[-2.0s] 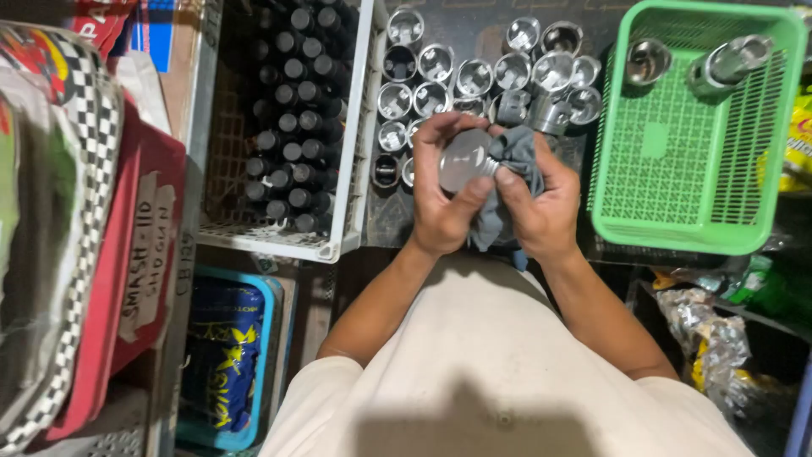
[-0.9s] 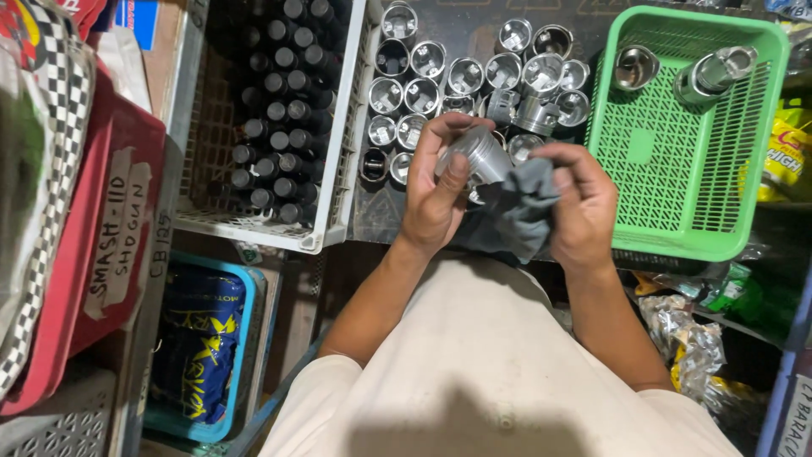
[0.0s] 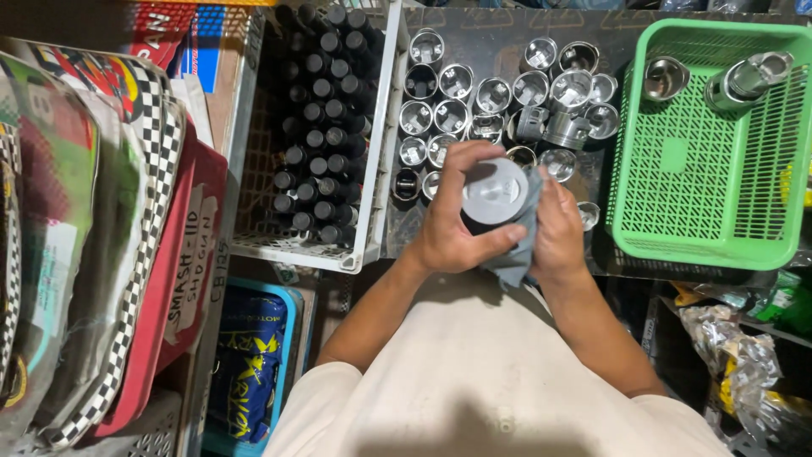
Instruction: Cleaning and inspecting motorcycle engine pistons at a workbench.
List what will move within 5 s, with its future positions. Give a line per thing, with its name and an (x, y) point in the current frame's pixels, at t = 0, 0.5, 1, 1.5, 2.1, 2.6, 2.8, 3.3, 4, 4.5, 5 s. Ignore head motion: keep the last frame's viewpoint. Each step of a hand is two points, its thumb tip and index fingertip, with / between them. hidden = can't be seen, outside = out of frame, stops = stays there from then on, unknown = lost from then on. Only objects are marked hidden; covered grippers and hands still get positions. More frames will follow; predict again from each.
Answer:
large silver piston with flat grey crown: (494, 193) (522, 194) (514, 203) (498, 195) (514, 204) (498, 215) (488, 204) (477, 195) (507, 208) (491, 190) (475, 172)
grey cleaning cloth: (520, 241) (540, 243) (528, 258) (509, 255) (547, 241) (525, 237) (512, 243) (490, 232) (523, 237) (539, 225) (525, 224)
left hand: (526, 229)/(498, 147) (558, 242)/(518, 151) (545, 244)/(508, 156) (526, 240)/(500, 153) (535, 262)/(513, 158) (475, 211)/(519, 164) (443, 182)/(503, 152) (455, 188)/(490, 157) (497, 197)/(538, 178) (512, 193)/(552, 174) (439, 145)/(477, 125)
right hand: (547, 169)/(516, 189) (577, 175)/(549, 191) (562, 181)/(538, 199) (536, 172)/(518, 195) (524, 223)/(542, 170) (528, 197)/(516, 181) (480, 228)/(501, 174) (465, 212)/(498, 180) (510, 204)/(525, 191) (517, 200)/(547, 165) (555, 167)/(559, 175)

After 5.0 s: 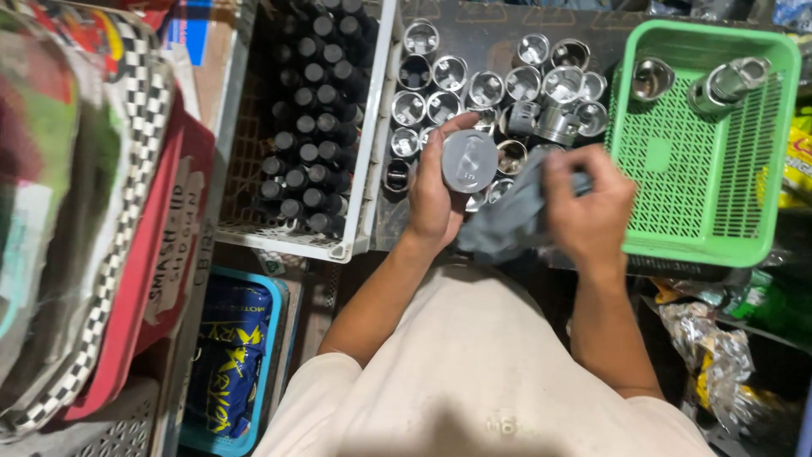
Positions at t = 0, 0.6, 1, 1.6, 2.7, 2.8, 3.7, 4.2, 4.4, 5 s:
large silver piston with flat grey crown: (468, 161) (483, 170) (487, 161) (479, 156) (488, 159) (485, 152) (473, 146) (482, 148) (492, 145) (523, 145)
grey cleaning cloth: (518, 213) (492, 201) (488, 201) (490, 203) (521, 200) (532, 190) (499, 201) (505, 202) (510, 201) (515, 216)
left hand: (432, 133)/(470, 115) (454, 138)/(493, 124) (455, 136)/(494, 122) (456, 133)/(487, 111) (474, 160)/(484, 121) (472, 155)/(477, 115) (489, 156)/(480, 103) (504, 158)/(497, 109) (514, 158)/(506, 109) (517, 159)/(529, 104)
right hand: (547, 156)/(551, 165) (471, 199)/(467, 157) (487, 184)/(477, 144) (501, 165)/(492, 131) (559, 140)/(548, 128) (583, 138)/(574, 123) (481, 196)/(479, 159) (501, 213)/(487, 186) (504, 206)/(493, 182) (519, 169)/(513, 154)

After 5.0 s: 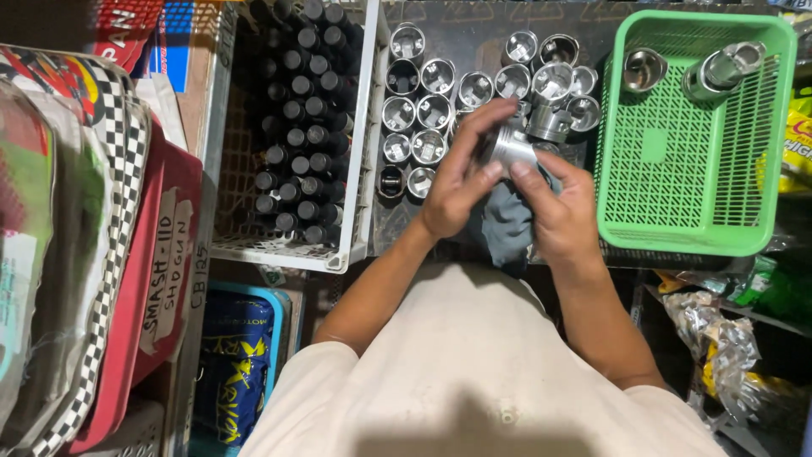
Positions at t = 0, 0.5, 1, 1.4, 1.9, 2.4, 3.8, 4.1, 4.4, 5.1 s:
large silver piston with flat grey crown: (511, 151) (527, 140) (626, 142) (675, 106) (687, 83) (691, 77) (676, 75) stops
grey cleaning cloth: (509, 220) (534, 207) (621, 227) (646, 156) (635, 152) (637, 148) (561, 186) (519, 177) (507, 178) (563, 155)
small silver piston with ringed crown: (464, 120) (464, 120) (464, 120) (464, 120) (464, 120) (464, 120) (464, 120) (464, 120) (467, 114) (503, 148)
left hand: (507, 164)/(518, 106) (512, 150)/(530, 107) (624, 153)/(629, 127) (666, 203)/(656, 171) (648, 204)/(641, 178) (643, 206)/(637, 187) (490, 160)/(489, 143) (466, 139)/(459, 115) (480, 127)/(455, 91) (523, 160)/(508, 115)
right hand: (511, 172)/(505, 156) (511, 201)/(510, 179) (631, 184)/(636, 170) (678, 133)/(675, 123) (682, 116)/(700, 82) (679, 115)/(687, 86) (581, 163)/(582, 130) (525, 167)/(531, 143) (516, 169)/(523, 156) (594, 158)/(608, 136)

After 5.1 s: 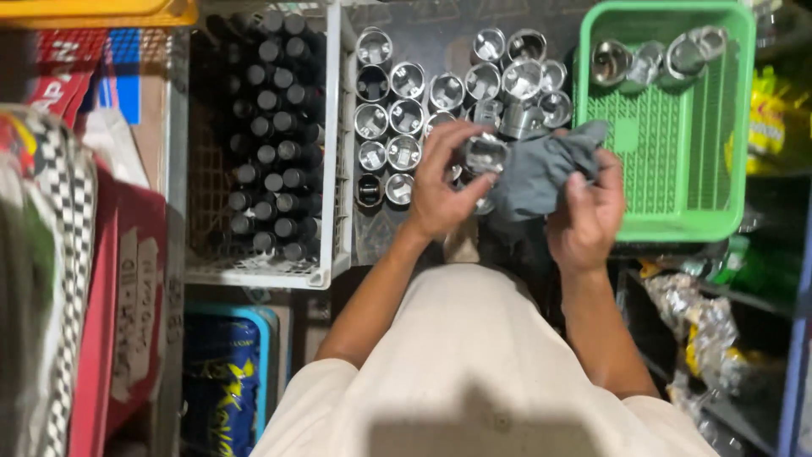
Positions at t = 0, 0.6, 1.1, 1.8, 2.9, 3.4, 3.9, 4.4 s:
grey cleaning cloth: (543, 173) (571, 213) (581, 227) (532, 242) (598, 238) (536, 214) (533, 237) (549, 237)
small silver piston with ringed crown: (483, 156) (533, 176) (523, 190) (483, 211) (542, 221) (500, 212) (501, 209) hidden
left hand: (504, 174)/(485, 130) (580, 225)/(555, 160) (580, 235)/(531, 176) (506, 265)/(470, 202) (615, 276)/(559, 204) (538, 241)/(537, 195) (521, 207)/(539, 184) (531, 209)/(554, 200)
right hand: (574, 175)/(586, 151) (548, 227)/(539, 206) (599, 210)/(592, 195) (557, 239)/(542, 205) (620, 261)/(581, 226) (543, 233)/(533, 202) (530, 227)/(537, 183) (532, 239)/(551, 172)

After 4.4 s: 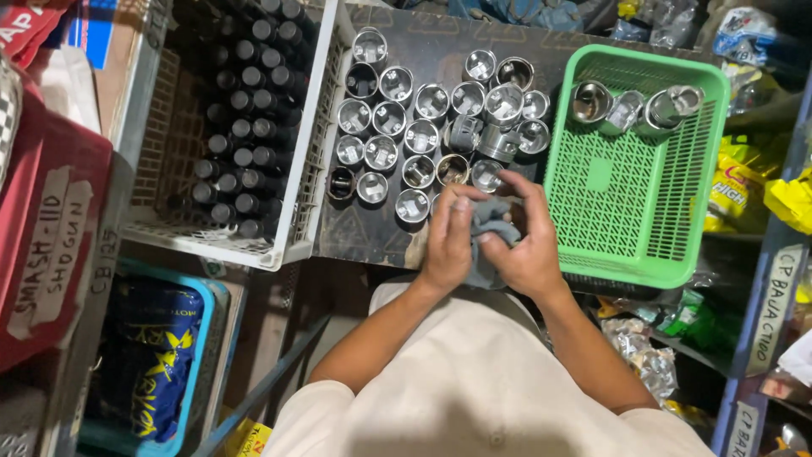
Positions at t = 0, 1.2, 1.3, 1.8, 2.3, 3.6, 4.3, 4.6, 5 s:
grey cleaning cloth: (490, 235) (462, 242) (472, 241) (471, 241) (466, 231) (471, 233) (479, 220) (486, 212) (486, 211)
left hand: (471, 201)/(496, 199) (438, 195)/(462, 196) (454, 205)/(472, 205) (458, 221)/(467, 194) (447, 215)/(455, 184) (449, 219)/(451, 178) (481, 232)/(453, 181) (480, 229)/(451, 182) (472, 226)/(443, 177)
right hand: (474, 235)/(499, 173) (447, 241)/(467, 191) (458, 232)/(476, 184) (471, 224)/(482, 177) (468, 210)/(485, 167) (471, 218)/(461, 181) (489, 232)/(468, 205) (492, 231)/(468, 211) (489, 230)/(472, 225)

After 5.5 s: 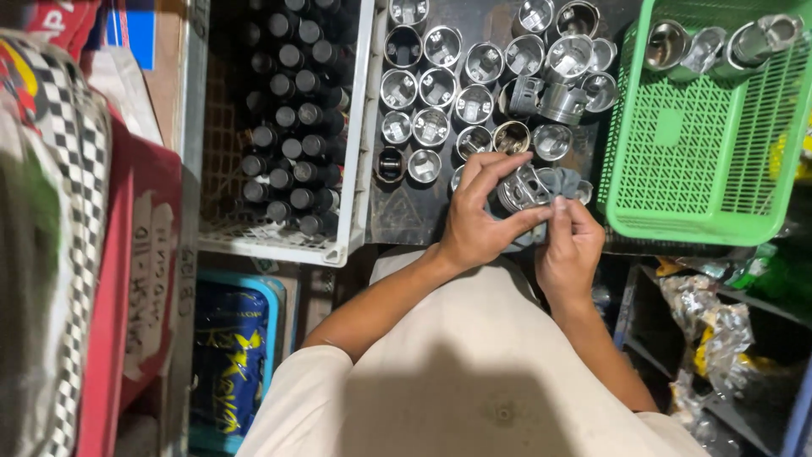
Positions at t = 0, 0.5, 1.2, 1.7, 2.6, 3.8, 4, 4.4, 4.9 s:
grey cleaning cloth: (553, 197) (545, 215) (585, 229) (571, 196) (577, 183) (577, 191) (584, 194) (581, 197) (562, 178)
small silver piston with ringed crown: (521, 189) (527, 178) (569, 198) (532, 190) (548, 196) (557, 198) (560, 192) (554, 192) (544, 196)
left hand: (554, 213)/(528, 152) (551, 205)/(531, 148) (599, 224)/(573, 166) (563, 215)/(528, 157) (571, 218)/(548, 169) (577, 224)/(568, 172) (583, 224)/(565, 166) (573, 222)/(558, 166) (563, 224)/(553, 170)
right hand: (562, 198)/(543, 221) (565, 202)/(551, 224) (599, 195)/(584, 214) (602, 194)/(583, 200) (606, 177)/(586, 182) (585, 193)/(580, 181) (590, 187)/(586, 178) (585, 187)/(586, 182) (580, 180)/(576, 177)

